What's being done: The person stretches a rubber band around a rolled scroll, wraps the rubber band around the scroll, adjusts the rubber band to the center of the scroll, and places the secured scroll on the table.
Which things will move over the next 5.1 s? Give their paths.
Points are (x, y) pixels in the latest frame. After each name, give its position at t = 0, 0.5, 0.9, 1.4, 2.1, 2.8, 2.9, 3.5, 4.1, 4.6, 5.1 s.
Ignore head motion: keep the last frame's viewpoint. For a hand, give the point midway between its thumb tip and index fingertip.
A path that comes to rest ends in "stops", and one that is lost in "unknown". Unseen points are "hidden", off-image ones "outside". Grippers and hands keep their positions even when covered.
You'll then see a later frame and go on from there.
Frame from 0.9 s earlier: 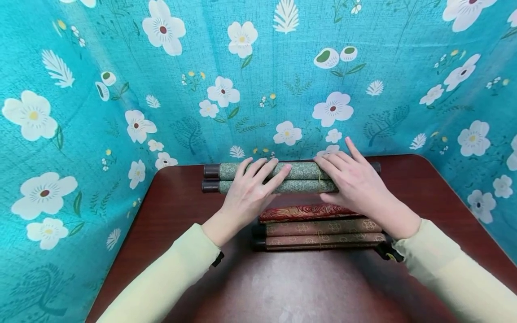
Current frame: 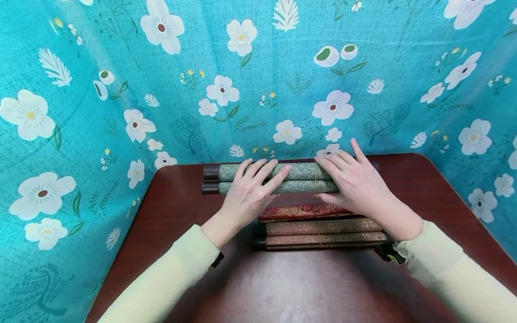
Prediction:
green patterned rolled scroll: (291, 178) (293, 177) (292, 177) (300, 178) (303, 175) (306, 175) (305, 176) (302, 179) (302, 181) (302, 178) (305, 177)
left hand: (289, 183) (293, 182) (289, 182) (286, 182) (278, 179) (280, 179) (277, 179) (279, 183) (279, 185) (279, 182) (281, 179)

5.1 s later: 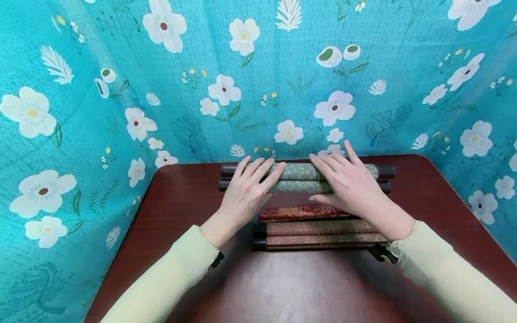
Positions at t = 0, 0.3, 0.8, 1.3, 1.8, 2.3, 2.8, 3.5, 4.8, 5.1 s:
thin yellow rubber band: (318, 179) (318, 179) (317, 179) (313, 180) (313, 180) (309, 181) (308, 183) (309, 183) (302, 183) (299, 184)
right hand: (316, 177) (323, 180) (313, 180) (321, 182) (311, 182) (316, 182) (307, 182) (312, 184) (302, 184) (304, 185)

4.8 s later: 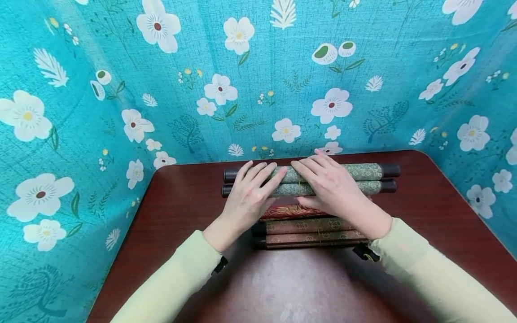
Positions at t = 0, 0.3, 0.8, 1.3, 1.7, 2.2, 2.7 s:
green patterned rolled scroll: (310, 180) (306, 183) (300, 188) (304, 190) (309, 206) (320, 232) (335, 258)
thin yellow rubber band: (300, 181) (296, 183) (291, 189) (295, 191) (298, 207) (310, 233) (325, 257)
left hand: (287, 185) (284, 187) (278, 192) (283, 193) (288, 208) (299, 236) (313, 259)
right hand: (300, 182) (301, 183) (321, 181) (333, 185) (340, 187) (349, 185) (352, 183)

